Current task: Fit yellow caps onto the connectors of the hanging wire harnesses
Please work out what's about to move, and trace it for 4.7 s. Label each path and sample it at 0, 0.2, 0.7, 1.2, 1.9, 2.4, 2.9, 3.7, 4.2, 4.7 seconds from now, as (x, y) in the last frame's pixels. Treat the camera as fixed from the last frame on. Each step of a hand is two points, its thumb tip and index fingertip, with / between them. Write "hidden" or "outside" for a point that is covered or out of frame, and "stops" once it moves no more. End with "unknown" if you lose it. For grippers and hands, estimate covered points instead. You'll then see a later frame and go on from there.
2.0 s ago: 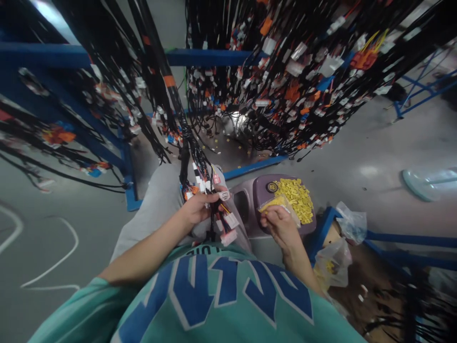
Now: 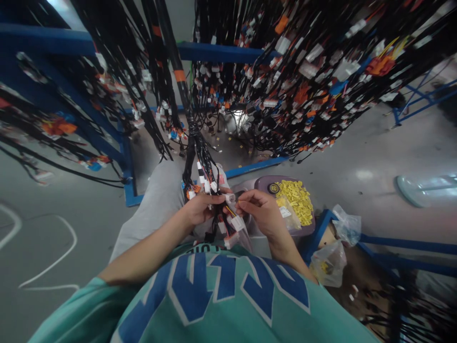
left hand: (226, 199)/(228, 193) (226, 200)/(228, 193) (226, 200)/(229, 193) (226, 200)/(229, 193) (227, 203)/(228, 196) (229, 200)/(232, 192) (213, 178)/(230, 182) (204, 170)/(220, 169) (214, 196)/(224, 181) (222, 196)/(228, 198)
right hand: (240, 202)/(241, 201) (241, 202)/(239, 199) (240, 198)/(238, 197) (235, 199)/(234, 201) (232, 203)/(233, 198) (233, 197)/(235, 196) (239, 193)/(235, 188) (234, 204)/(222, 200) (234, 213)/(225, 202) (240, 200)/(230, 200)

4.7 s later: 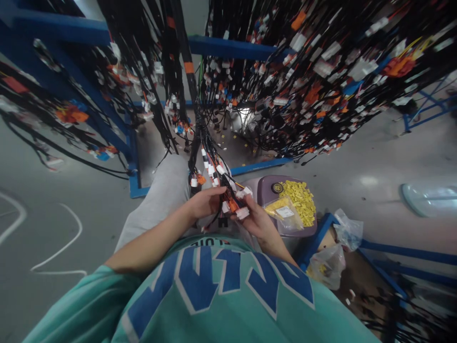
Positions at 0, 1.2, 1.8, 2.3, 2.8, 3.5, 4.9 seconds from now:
left hand: (228, 191)/(234, 193) (232, 193)/(239, 194) (234, 192)/(236, 192) (237, 183)/(239, 188) (237, 185)/(239, 188) (237, 184)/(239, 191) (238, 199)/(239, 191)
right hand: (246, 195)/(236, 195) (250, 194)/(244, 204) (255, 202)/(251, 197) (300, 233)/(297, 233) (284, 220)/(283, 217) unknown

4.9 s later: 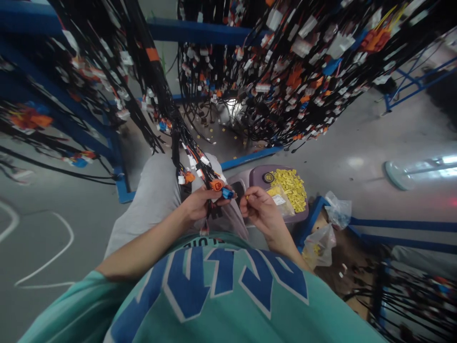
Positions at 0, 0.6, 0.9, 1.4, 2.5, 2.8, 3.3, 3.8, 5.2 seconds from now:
black wire harness with connectors: (179, 129) (178, 129) (178, 129) (179, 128) (178, 127) (178, 127) (179, 127) (179, 128) (192, 128)
small yellow cap: (246, 197) (239, 201) (239, 198) (246, 195) (231, 192) (230, 191) hidden hidden hidden
right hand: (249, 197)/(247, 195) (240, 200)/(240, 200) (240, 199)/(242, 194) (248, 195)/(245, 192) (230, 194)/(232, 194) (229, 195)/(234, 194) (231, 196)/(236, 192) (232, 193)/(234, 191) (282, 212)/(278, 209)

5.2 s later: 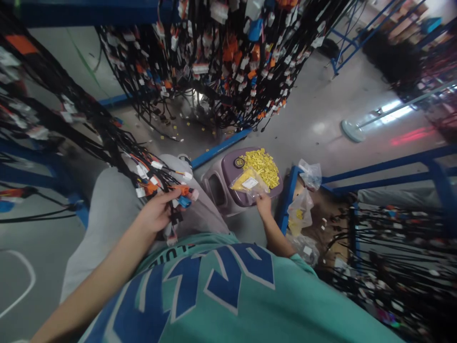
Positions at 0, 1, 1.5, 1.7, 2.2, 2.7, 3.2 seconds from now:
black wire harness with connectors: (114, 136) (106, 137) (104, 140) (102, 139) (97, 139) (96, 140) (93, 141)
small yellow cap: hidden hidden (228, 203) (200, 198) (178, 196) hidden hidden
left hand: (182, 192)/(186, 187) (180, 192)/(184, 189) (179, 195)/(187, 190) (178, 196)/(185, 192) (179, 194)/(184, 189) (178, 196)/(183, 192) (175, 200)/(182, 197)
right hand: (256, 195)/(253, 193) (255, 194)/(256, 198) (228, 207)/(229, 205) (202, 198)/(203, 195) (182, 197)/(181, 198) (179, 198)/(178, 200) (180, 200)/(178, 203)

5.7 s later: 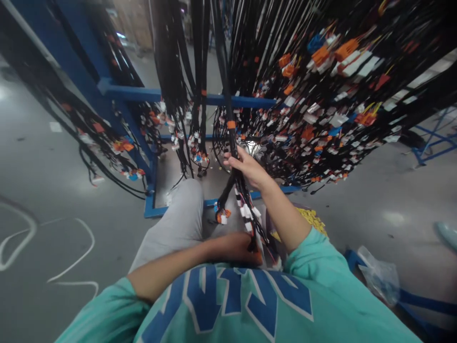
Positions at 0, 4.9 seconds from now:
left hand: (259, 264)/(252, 261) (147, 82)/(145, 66)
right hand: (227, 159)/(228, 147) outside

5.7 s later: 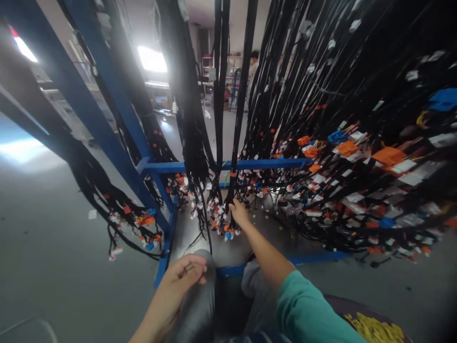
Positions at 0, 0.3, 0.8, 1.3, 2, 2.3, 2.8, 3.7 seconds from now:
black wire harness with connectors: (231, 193) (242, 221) (244, 258) (261, 264) (255, 240) (252, 238) (251, 238) (244, 254)
left hand: (206, 264)/(206, 264) (209, 275)/(208, 272) outside/(246, 330) outside (234, 310)/(240, 313) (231, 300)/(251, 311) (245, 304)/(273, 325) outside
right hand: (230, 205)/(229, 202) (242, 239)/(239, 238) (252, 309)/(249, 305) (273, 293)/(261, 292) (275, 307)/(274, 327) (274, 296)/(276, 316) (270, 294)/(262, 292) (259, 302)/(253, 290)

